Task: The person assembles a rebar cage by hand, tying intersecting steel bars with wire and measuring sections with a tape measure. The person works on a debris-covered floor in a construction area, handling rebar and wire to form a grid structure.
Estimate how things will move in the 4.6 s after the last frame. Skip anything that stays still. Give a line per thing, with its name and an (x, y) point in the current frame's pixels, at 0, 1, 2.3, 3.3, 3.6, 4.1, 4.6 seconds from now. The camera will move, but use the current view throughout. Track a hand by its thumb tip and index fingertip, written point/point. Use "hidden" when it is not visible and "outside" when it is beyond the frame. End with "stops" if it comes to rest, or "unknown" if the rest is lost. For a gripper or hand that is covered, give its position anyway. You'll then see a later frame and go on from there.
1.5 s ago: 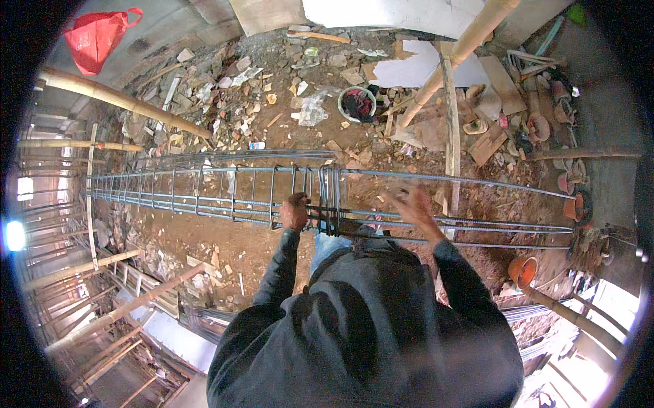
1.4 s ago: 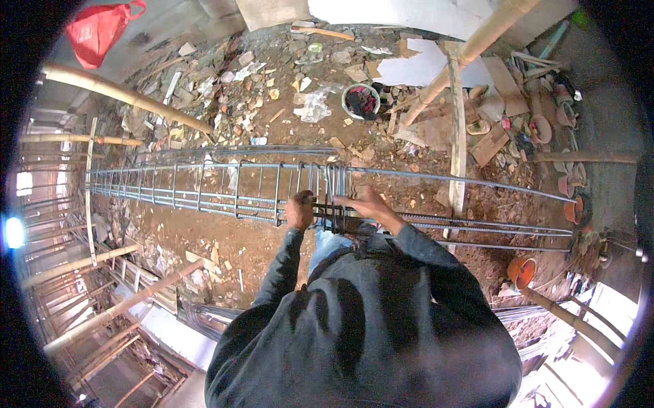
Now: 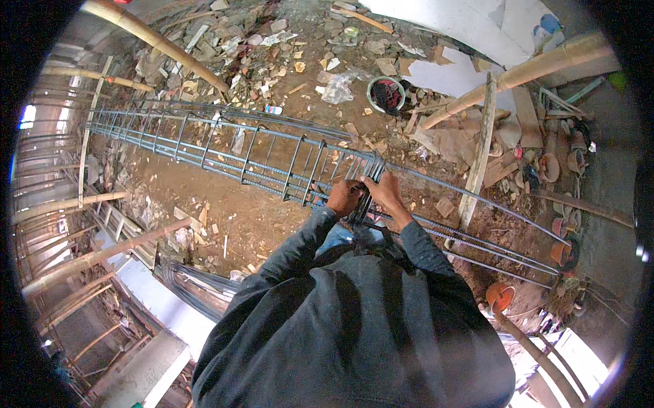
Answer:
bunch of steel stirrups: (368, 187) (367, 182) (391, 192) (385, 190) (390, 191) (390, 192) (394, 195)
left hand: (361, 191)/(361, 187) (318, 179)/(316, 170) (361, 193)/(358, 177) (364, 196)/(362, 190) (366, 199)/(361, 193) (363, 202)/(360, 187) (381, 213)/(380, 197)
right hand: (361, 180)/(380, 181) (354, 173)/(370, 171) (380, 178)/(394, 180) (375, 173)/(388, 180) (379, 184)/(392, 192) (378, 182)/(397, 189) (387, 191)/(394, 197)

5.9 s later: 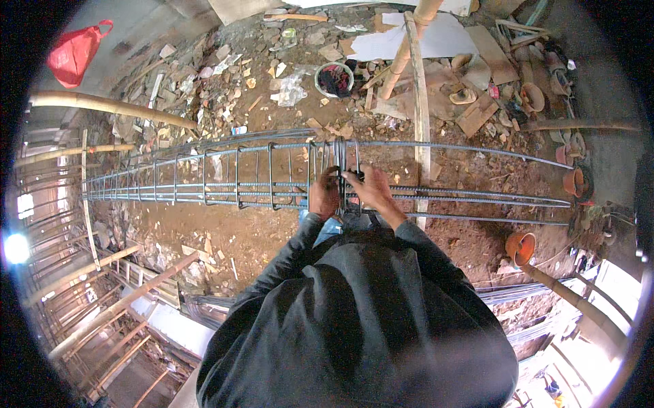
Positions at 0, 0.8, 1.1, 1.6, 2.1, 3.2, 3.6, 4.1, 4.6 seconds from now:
bunch of steel stirrups: (345, 173) (368, 172) (376, 172) (392, 177) (363, 175) (364, 174) (371, 175) (408, 170) (489, 179)
left hand: (335, 179)/(335, 167) (336, 175)/(332, 170) (344, 170)/(336, 172) (341, 176)/(338, 174) (284, 222)/(287, 223) (284, 158)/(301, 145) (259, 168)/(280, 137) unknown
right hand: (343, 173)/(356, 172) (364, 173)/(376, 171) (371, 176)/(387, 166) (383, 177)/(402, 166) (343, 169)/(356, 175) (349, 175)/(353, 179) (354, 176)/(355, 183) (390, 167)/(390, 176) (480, 166)/(481, 170)

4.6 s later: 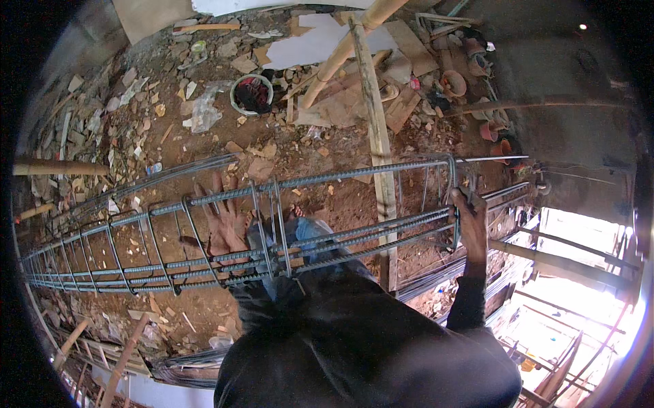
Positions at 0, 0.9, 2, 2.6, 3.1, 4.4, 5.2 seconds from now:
bunch of steel stirrups: (456, 200) (430, 195) (418, 194) (417, 190) (415, 191) (438, 188) (460, 184)
rectangular steel stirrup: (281, 226) (281, 226) (304, 209) (301, 204) (301, 204) hidden hidden
left hand: (179, 239)/(196, 183) (193, 236)/(207, 190) (244, 236)/(251, 224) (287, 269)/(286, 264) (355, 214)/(348, 200) (374, 197)/(365, 204) (370, 197)/(362, 202)
right hand: (451, 193)/(449, 193) (438, 182)/(440, 179) (292, 211)/(304, 207) (404, 199)/(414, 191) (403, 202)/(409, 197) (431, 193)/(432, 189) (456, 180)/(463, 174)

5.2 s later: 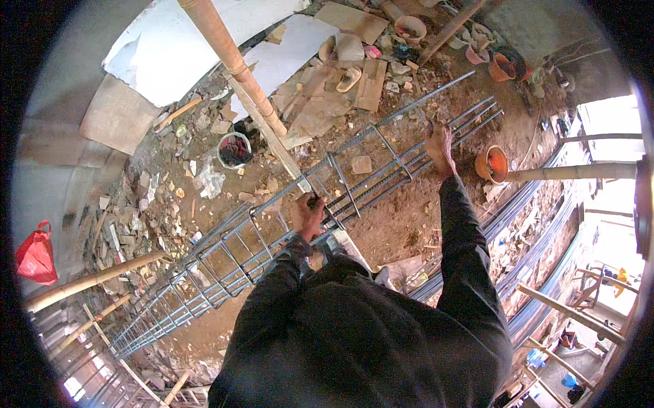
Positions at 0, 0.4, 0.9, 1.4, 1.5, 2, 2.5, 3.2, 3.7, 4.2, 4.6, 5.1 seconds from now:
bunch of steel stirrups: (429, 133) (399, 142) hidden hidden hidden hidden hidden hidden hidden hidden hidden hidden
left hand: (323, 196)/(320, 202) (325, 197)/(322, 201) (319, 267)/(314, 257) (278, 293)/(278, 288) (274, 303)/(272, 298) (287, 344)/(285, 344) (230, 347)/(231, 346) (163, 332)/(166, 329) (158, 325)/(160, 323) (166, 321)/(170, 318) (172, 331)/(176, 327) (184, 360)/(186, 359)
right hand: (420, 131)/(428, 120) (397, 146)/(403, 134) (355, 180)/(356, 171) (298, 164)/(306, 142) (258, 189)/(260, 163) (236, 344)/(231, 339) (172, 328)/(170, 323) (137, 315)/(136, 312) (147, 305)/(146, 298) (148, 304)/(143, 296) (145, 302)/(140, 295) (157, 362)/(155, 360)

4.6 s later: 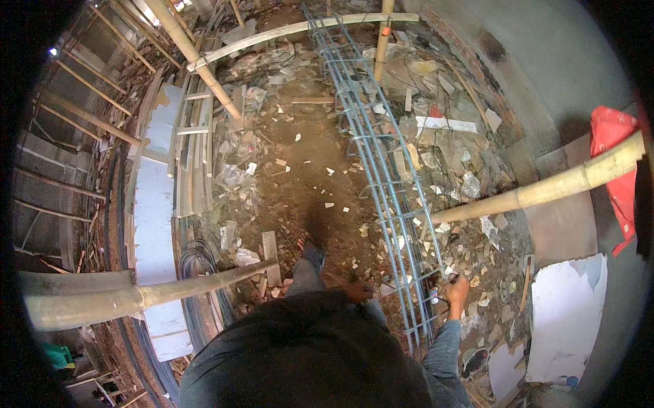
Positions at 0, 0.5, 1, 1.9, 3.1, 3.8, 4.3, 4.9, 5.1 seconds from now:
left hand: (376, 294)/(376, 293) (285, 212)/(284, 210) (266, 233)/(265, 236) (254, 114)/(253, 116) (266, 52)/(263, 53) (263, 53)/(259, 54) (258, 53)/(260, 54) (261, 54)/(263, 49) (264, 50)/(265, 46)
right hand: (443, 280)/(453, 272) (321, 212)/(324, 202) (298, 171)/(303, 164) (284, 93)/(291, 92) (292, 70)/(299, 70) (288, 91)/(293, 93) (297, 83)/(300, 84) (273, 72)/(275, 72) (272, 73)/(274, 73)

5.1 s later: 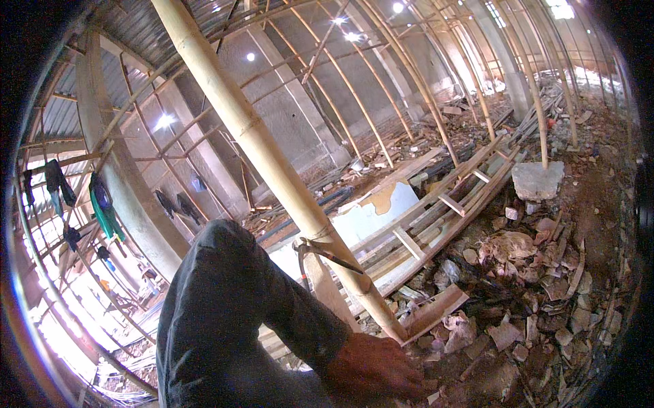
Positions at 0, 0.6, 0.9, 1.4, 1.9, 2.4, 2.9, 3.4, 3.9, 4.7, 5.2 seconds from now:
short wooden plank: hidden hidden outside outside (544, 351) (615, 268) hidden hidden hidden hidden hidden
left hand: outside/(411, 399) outside/(409, 397) outside/(429, 399) outside unknown
right hand: (478, 357)/(484, 355) outside outside outside unknown

